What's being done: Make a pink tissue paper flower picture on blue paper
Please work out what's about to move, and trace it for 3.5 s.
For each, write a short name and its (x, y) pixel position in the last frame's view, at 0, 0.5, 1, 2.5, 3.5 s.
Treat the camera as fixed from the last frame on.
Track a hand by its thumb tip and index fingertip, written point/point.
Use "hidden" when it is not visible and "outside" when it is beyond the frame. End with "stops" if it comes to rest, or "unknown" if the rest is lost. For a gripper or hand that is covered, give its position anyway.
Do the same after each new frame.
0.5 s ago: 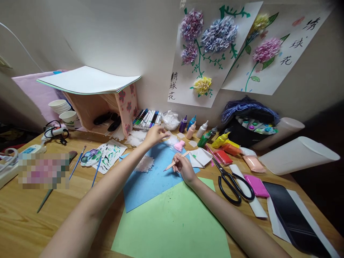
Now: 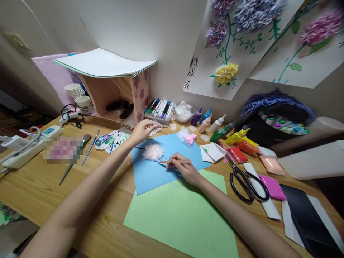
pink tweezers: (175, 161) (172, 155) (175, 161) (169, 156) (166, 163)
small pale pink tissue square: (156, 129) (152, 163) (158, 160) (157, 158) (155, 158)
left hand: (158, 126)/(160, 128) (153, 164)/(155, 165) (157, 159)/(157, 159) (141, 148)/(142, 155) (141, 148)/(142, 155)
right hand: (173, 160)/(170, 166) (170, 152)/(168, 156) (172, 158)/(169, 164) (167, 150)/(164, 160) (163, 163)/(160, 167)

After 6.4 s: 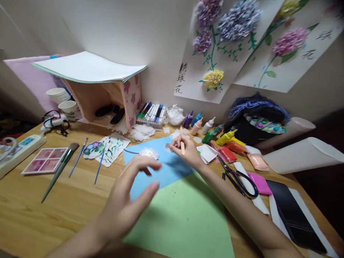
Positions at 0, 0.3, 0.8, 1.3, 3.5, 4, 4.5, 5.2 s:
pink tweezers: (182, 142) (162, 161) (167, 171) (163, 172) (179, 131) (180, 130) (185, 136) (185, 148)
small pale pink tissue square: (169, 148) (150, 169) (150, 166) (150, 165) hidden hidden hidden hidden
small pale pink tissue square: hidden hidden hidden hidden (174, 136) (174, 136) (171, 137) (152, 140)
right hand: (171, 146)/(179, 147) (153, 170)/(160, 169) (169, 168)/(163, 178) (161, 171)/(160, 180) (180, 136)/(177, 135) (180, 134)/(177, 133) (178, 137)/(180, 137) (184, 144)/(175, 146)

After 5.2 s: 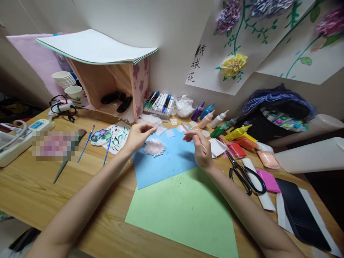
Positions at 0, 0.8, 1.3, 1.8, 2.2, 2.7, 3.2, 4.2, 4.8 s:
pink tweezers: (196, 140) (167, 159) (168, 165) (164, 162) (155, 143) (160, 154) (149, 140) (184, 150) (186, 149)
small pale pink tissue square: (160, 130) (155, 160) (151, 155) (155, 157) (148, 150) (149, 154) (147, 151) hidden hidden
left hand: (158, 130)/(156, 131) (151, 160)/(152, 161) (150, 155)/(151, 156) (147, 152)/(147, 154) (147, 152)/(146, 154) (147, 152)/(146, 154) (146, 152)/(146, 154) (166, 130)/(166, 129) (169, 128)/(169, 128)
right hand: (194, 136)/(184, 138) (169, 157)/(163, 164) (167, 167)/(163, 171) (162, 159)/(161, 167) (149, 136)/(154, 152) (158, 148)/(159, 161) (142, 136)/(149, 150) (197, 139)/(191, 153) (200, 139)/(193, 152)

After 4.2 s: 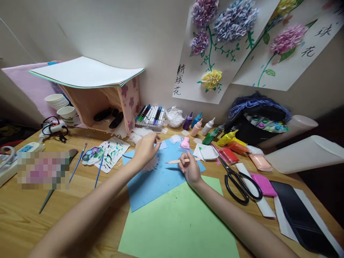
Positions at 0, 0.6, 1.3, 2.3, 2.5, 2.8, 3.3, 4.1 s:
pink tweezers: (177, 161) (179, 160) (162, 177) (161, 183) (160, 184) (159, 182) (149, 168) (152, 166)
small pale pink tissue square: (163, 145) (164, 143) (149, 186) (145, 171) (146, 170) (147, 171) (141, 168) (142, 170)
left hand: (158, 143)/(158, 142) (162, 140)/(161, 140) (147, 182)/(146, 182) (144, 169)/(145, 169) (144, 168)/(145, 168) (137, 164)/(139, 163) (133, 164)/(137, 164) (133, 164)/(137, 164)
right hand: (188, 150)/(184, 164) (191, 149)/(186, 163) (160, 175)/(159, 185) (158, 183)/(157, 190) (156, 184)/(155, 190) (155, 181)/(154, 187) (141, 164)/(147, 174) (146, 158)/(150, 172)

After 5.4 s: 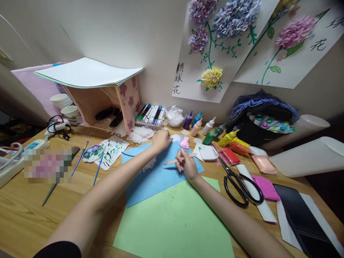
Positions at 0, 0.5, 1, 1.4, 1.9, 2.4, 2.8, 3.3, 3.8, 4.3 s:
pink tweezers: (176, 161) (177, 161) (178, 160) (178, 161) (182, 163) (182, 161) (182, 161) (181, 160) (189, 157) (191, 155)
small pale pink tissue square: hidden hidden (176, 136) (176, 135) (170, 150) (174, 151) (175, 150) (175, 148) (174, 150) (151, 146)
small pale pink tissue square: hidden hidden hidden hidden hidden hidden hidden hidden (177, 151) (178, 163)
left hand: (172, 139)/(169, 138) (175, 137)/(174, 136) (175, 134)/(174, 138) (175, 134)/(174, 139) (174, 148)/(173, 143) (176, 149)/(176, 146) (175, 152)/(175, 147) (174, 149)/(170, 150) (174, 151)/(170, 149) (154, 150)/(150, 151)
right hand: (181, 149)/(180, 162) (182, 148)/(180, 162) (182, 148)/(180, 162) (182, 148)/(180, 162) (190, 147)/(187, 164) (190, 146)/(186, 162) (190, 147)/(185, 162) (190, 146)/(184, 161) (180, 149)/(179, 154) (191, 150)/(189, 152)

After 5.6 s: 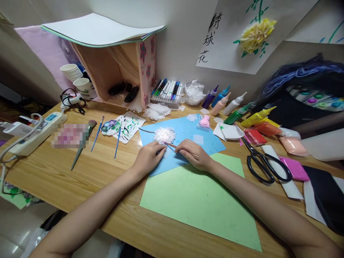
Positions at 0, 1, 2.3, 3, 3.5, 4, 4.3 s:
pink tweezers: (182, 151) (181, 154) (176, 145) (180, 144) (179, 144) (172, 139) (174, 140)
left hand: (166, 150)/(168, 149) (161, 139)/(162, 141) (158, 140)/(157, 149) stops
right hand: (181, 151)/(176, 154) (178, 155)/(175, 157) (175, 137)/(177, 151) (176, 136)/(178, 149) (175, 137)/(176, 149) (172, 128)/(175, 145) (172, 133)/(175, 148)

